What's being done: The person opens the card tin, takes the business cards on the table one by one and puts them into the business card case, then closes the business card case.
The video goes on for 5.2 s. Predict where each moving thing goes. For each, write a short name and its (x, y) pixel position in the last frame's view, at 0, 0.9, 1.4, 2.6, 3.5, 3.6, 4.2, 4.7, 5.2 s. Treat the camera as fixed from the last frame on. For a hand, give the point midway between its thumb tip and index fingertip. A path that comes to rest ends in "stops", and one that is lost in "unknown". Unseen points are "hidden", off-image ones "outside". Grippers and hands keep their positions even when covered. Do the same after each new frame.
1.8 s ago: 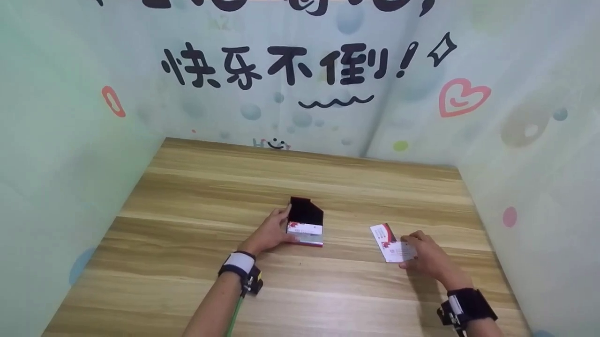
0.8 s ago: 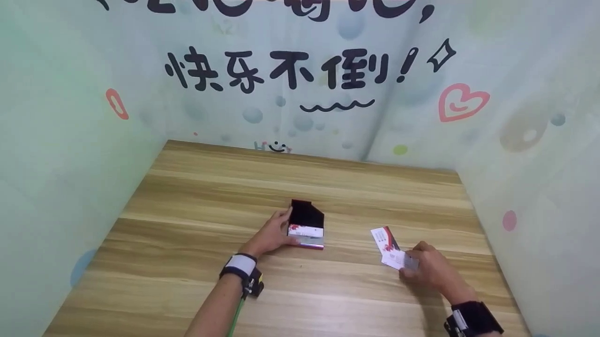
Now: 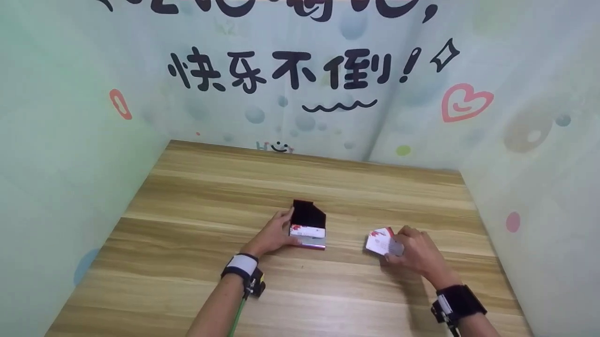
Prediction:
white business card with red floral corner: (384, 245) (341, 222) (318, 221) (307, 225) (305, 231) stops
right hand: (388, 241) (346, 218) (323, 218) (312, 221) (300, 229) (301, 230) (299, 236) (324, 234) (364, 238)

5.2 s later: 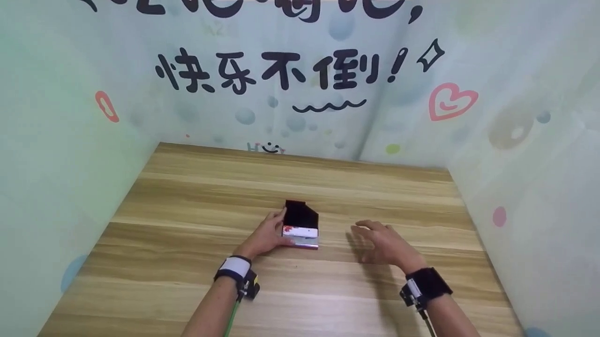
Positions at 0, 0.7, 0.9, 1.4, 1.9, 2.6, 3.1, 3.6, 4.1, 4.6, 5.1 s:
business card with red and black wave: (380, 241) (378, 241) (379, 242) (381, 246) (384, 252) (356, 235) (321, 223) (308, 221) (301, 220) (301, 223) (300, 226)
right hand: (356, 237) (375, 236) (377, 237) (379, 240) (379, 233) (366, 220) (336, 214) (322, 214) (315, 214) stops

